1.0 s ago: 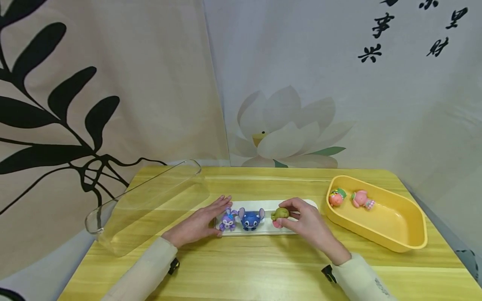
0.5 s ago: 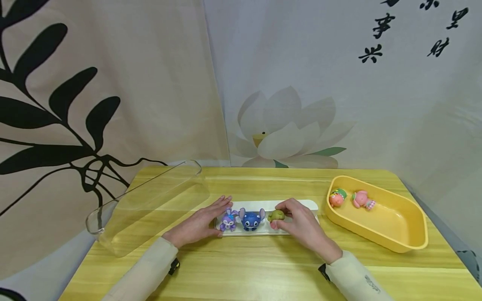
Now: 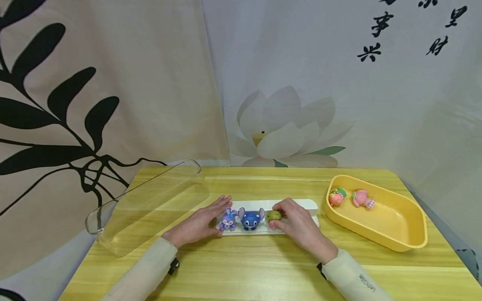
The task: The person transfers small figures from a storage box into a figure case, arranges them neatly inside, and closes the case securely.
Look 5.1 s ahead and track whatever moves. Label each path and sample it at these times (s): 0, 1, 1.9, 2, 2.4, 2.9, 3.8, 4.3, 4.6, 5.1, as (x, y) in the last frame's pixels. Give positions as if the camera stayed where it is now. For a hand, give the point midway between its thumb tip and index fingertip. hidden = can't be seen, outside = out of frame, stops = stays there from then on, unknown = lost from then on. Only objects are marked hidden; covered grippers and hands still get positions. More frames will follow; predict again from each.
pink figurine with round white-green hat: (361, 199) (361, 199) (361, 199) (361, 199) (361, 199) (363, 199) (358, 202) (352, 205) stops
right hand: (267, 217) (266, 219) (326, 185) (330, 184) (346, 182) (360, 183) (359, 191) (348, 198) (345, 201) (341, 203)

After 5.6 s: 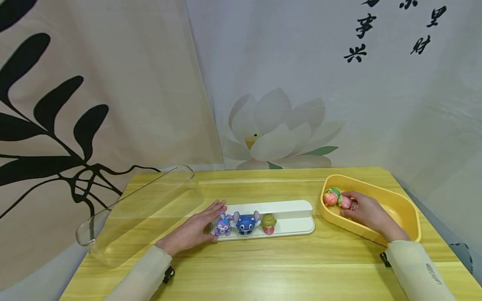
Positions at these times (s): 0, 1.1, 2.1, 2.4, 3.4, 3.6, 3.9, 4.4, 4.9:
pink figurine with round white-green hat: (347, 202) (355, 197) (344, 197) (336, 198) (300, 210) (295, 214) (288, 219) stops
right hand: (335, 204) (344, 196) (335, 194) (329, 197) (296, 210) (291, 214) (284, 218) stops

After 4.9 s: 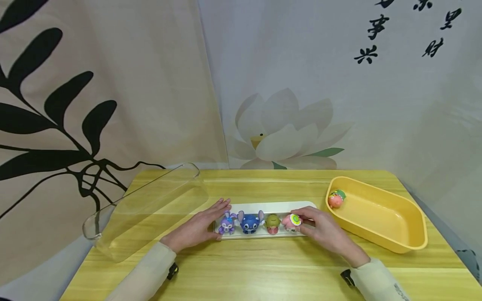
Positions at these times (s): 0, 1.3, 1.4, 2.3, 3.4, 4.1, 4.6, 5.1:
right hand: (288, 221) (298, 213) (303, 209) (329, 194) (332, 192) (330, 195) (333, 197) (338, 194)

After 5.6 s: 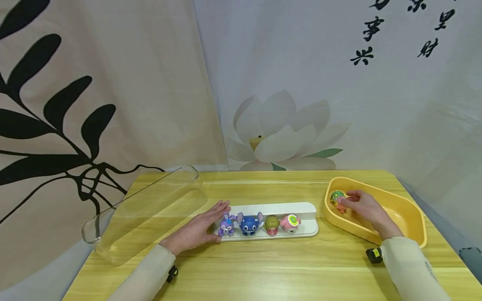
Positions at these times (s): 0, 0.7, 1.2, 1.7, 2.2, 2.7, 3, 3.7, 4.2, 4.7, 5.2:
pink figurine in green outfit: (339, 200) (339, 200) (345, 195) (346, 195) (338, 197) (329, 205) (327, 208) (318, 215) (314, 218) (309, 220) (308, 219)
right hand: (338, 196) (335, 201) (340, 197) (341, 196) (334, 199) (325, 205) (323, 207) (316, 212) (309, 217) (303, 220) (302, 219)

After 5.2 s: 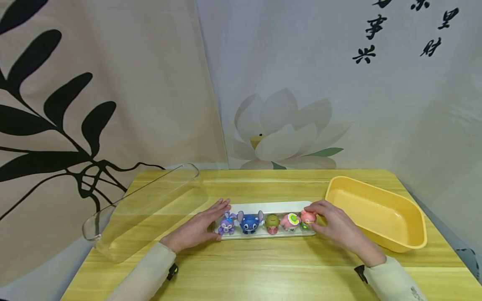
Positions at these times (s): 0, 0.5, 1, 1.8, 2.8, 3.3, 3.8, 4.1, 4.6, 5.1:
clear plastic case cover: (145, 212) (145, 212) (145, 212) (145, 212) (145, 212) (146, 211) (150, 197) (163, 182) (198, 177) (233, 184)
left hand: (222, 222) (222, 222) (217, 216) (170, 199) (96, 216) (101, 221) (104, 212) (117, 199) (147, 191) (177, 191)
right hand: (303, 218) (307, 208) (311, 202) (313, 199) (314, 199) (314, 198) (313, 197) (310, 195) (308, 189) (307, 187)

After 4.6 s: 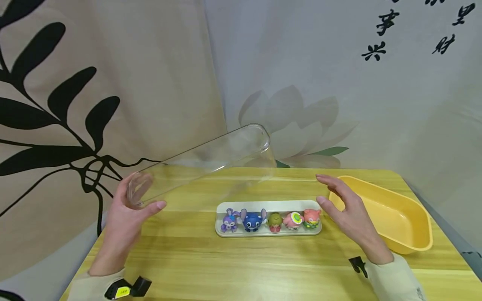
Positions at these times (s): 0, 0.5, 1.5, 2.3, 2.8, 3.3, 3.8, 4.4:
clear plastic case cover: (202, 174) (236, 182) (272, 197) (273, 202) (271, 204) (270, 206) stops
left hand: (150, 187) (180, 187) (217, 191) (225, 194) (225, 196) stops
right hand: (312, 188) (312, 186) (324, 189) (320, 193) (316, 196) (315, 198) stops

